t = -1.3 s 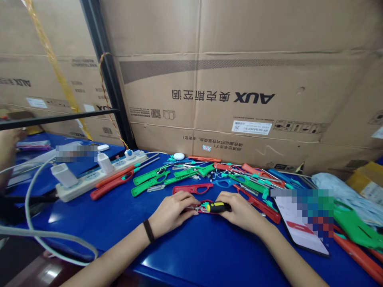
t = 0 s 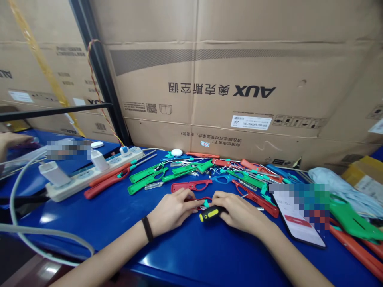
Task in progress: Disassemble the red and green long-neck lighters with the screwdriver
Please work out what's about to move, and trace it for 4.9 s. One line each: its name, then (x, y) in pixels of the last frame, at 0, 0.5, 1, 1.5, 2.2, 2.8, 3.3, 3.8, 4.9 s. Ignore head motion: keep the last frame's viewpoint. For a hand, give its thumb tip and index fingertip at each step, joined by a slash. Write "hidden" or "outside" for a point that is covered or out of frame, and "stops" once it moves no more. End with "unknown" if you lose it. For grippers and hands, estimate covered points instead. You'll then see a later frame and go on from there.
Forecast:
black and yellow screwdriver: (210, 214) (232, 188) (226, 196) (231, 191) (221, 205) (223, 203) (222, 203) (229, 190) (228, 203)
red long-neck lighter body: (202, 205) (206, 207) (210, 206) (209, 205) (207, 206) (206, 205) (205, 205) (201, 207) (202, 209)
red lighter casing half: (190, 186) (190, 186) (190, 186) (190, 186) (190, 186) (190, 186) (190, 186) (198, 185) (199, 199)
left hand: (196, 210)/(205, 203) (195, 210)/(205, 203) (201, 217)/(215, 209) (196, 218)/(215, 208) (203, 214)/(214, 212) (202, 211)/(213, 209) (201, 212)/(212, 211) (192, 189)/(196, 185) (203, 209)/(204, 197)
right hand: (223, 211)/(214, 215) (234, 192)/(218, 185) (232, 196)/(219, 192) (233, 192)/(222, 185) (222, 212)/(219, 209) (220, 210)/(222, 210) (218, 212)/(224, 211) (222, 192)/(222, 189) (223, 211)/(222, 208)

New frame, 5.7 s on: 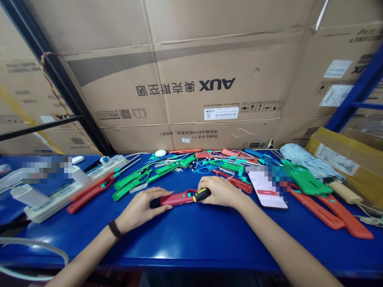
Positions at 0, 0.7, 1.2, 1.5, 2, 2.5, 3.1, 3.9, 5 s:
black and yellow screwdriver: (202, 195) (201, 196) (201, 195) (201, 196) (201, 192) (202, 193) (206, 197) (205, 203) (204, 198)
left hand: (171, 206)/(175, 194) (171, 205)/(175, 196) (185, 203)/(191, 191) (185, 204)/(191, 192) (181, 204)/(182, 180) (178, 205)/(180, 189) (170, 205)/(174, 190) (172, 203)/(178, 189) (173, 201)/(175, 192)

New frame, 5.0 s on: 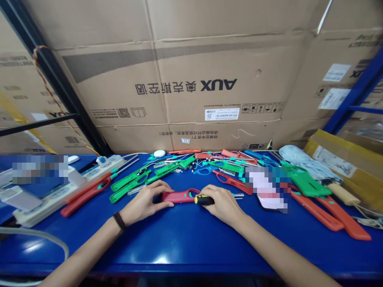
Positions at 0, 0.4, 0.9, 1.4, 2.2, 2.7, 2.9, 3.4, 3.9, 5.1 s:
left hand: (173, 203)/(176, 194) (172, 203)/(172, 191) (169, 202)/(168, 193) (168, 206)/(173, 194) (167, 207)/(171, 194) (167, 207)/(173, 192) (168, 207)/(175, 191) (168, 207)/(176, 191) (176, 207)/(183, 192) (173, 204)/(174, 192)
right hand: (201, 202)/(198, 200) (202, 201)/(197, 200) (207, 206)/(194, 199) (205, 205)/(198, 199) (206, 205)/(197, 200) (207, 206)/(198, 202) (207, 206)/(198, 202) (206, 203)/(199, 200) (206, 201)/(201, 198) (201, 200)/(198, 198)

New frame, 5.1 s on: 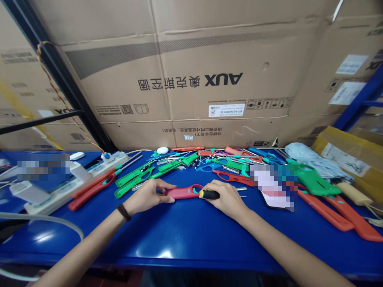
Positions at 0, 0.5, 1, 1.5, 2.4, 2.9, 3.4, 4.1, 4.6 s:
red lighter casing half: (185, 192) (185, 193) (184, 193) (184, 193) (191, 192) stops
left hand: (176, 200)/(177, 189) (176, 201)/(179, 188) (176, 201)/(179, 188) (176, 201)/(178, 189) (190, 199)/(194, 187) (193, 199)/(195, 187) (193, 198)/(195, 186) (193, 199)/(194, 186) (189, 194)/(197, 184)
right hand: (205, 196)/(202, 195) (212, 198)/(200, 193) (209, 200)/(200, 196) (206, 197)/(200, 194) (207, 196)/(205, 195) (211, 195)/(205, 194) (213, 196)/(205, 193) (208, 194)/(205, 193) (213, 196)/(206, 193)

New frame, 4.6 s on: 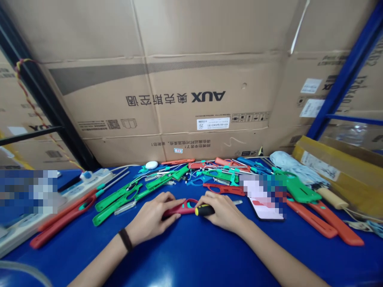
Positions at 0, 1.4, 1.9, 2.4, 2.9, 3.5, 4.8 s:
black and yellow screwdriver: (205, 210) (220, 195) (212, 201) (210, 205) (211, 218) (210, 220) (211, 215)
red long-neck lighter body: (184, 210) (189, 208) (188, 209) (195, 218) stops
red lighter casing half: (182, 207) (191, 198) (200, 195) (193, 187) stops
left hand: (179, 213)/(187, 200) (181, 214)/(184, 184) (185, 213)/(189, 208) (196, 218)/(197, 212) (194, 217)/(197, 212) (192, 223)/(195, 227) (193, 220)/(199, 218)
right hand: (204, 213)/(197, 210) (223, 198)/(209, 195) (210, 203)/(208, 203) (210, 208)/(203, 206) (207, 226)/(207, 219) (210, 229)/(205, 222) (211, 223)/(209, 221)

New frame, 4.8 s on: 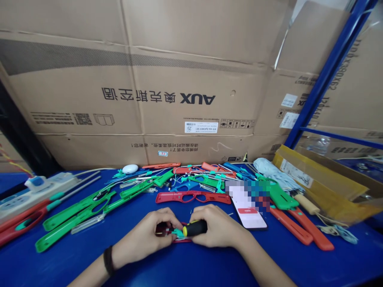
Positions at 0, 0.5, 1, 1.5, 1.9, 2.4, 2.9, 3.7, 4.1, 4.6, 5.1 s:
black and yellow screwdriver: (196, 229) (192, 232) (193, 222) (201, 218) (199, 226) (205, 204) (206, 203) (198, 214) (196, 220) (204, 239) (208, 238)
red long-neck lighter body: (176, 234) (173, 237) (175, 236) (178, 233) (178, 233) (180, 235) (176, 235) (176, 235) (176, 235) (170, 239) (172, 239)
red lighter casing half: (177, 197) (177, 197) (177, 197) (177, 197) (177, 197) (177, 197) (178, 196) (158, 219) (158, 215) (165, 231) (168, 232)
left hand: (175, 237)/(182, 234) (173, 240)/(180, 244) (173, 242)/(180, 246) (175, 241)/(179, 247) (175, 241)/(182, 242) (175, 243)/(183, 241) (171, 209)/(173, 195) (152, 214)/(149, 227) (155, 222)/(163, 211) (157, 241)/(164, 226) (160, 243)/(167, 227)
right hand: (195, 239)/(193, 236) (194, 241)/(188, 236) (187, 237)/(197, 234) (194, 233)/(200, 229) (196, 238)/(199, 233) (198, 208)/(198, 210) (201, 203)/(197, 201) (192, 219)/(187, 211) (197, 224)/(188, 217) (203, 241)/(195, 236) (207, 240)/(199, 236)

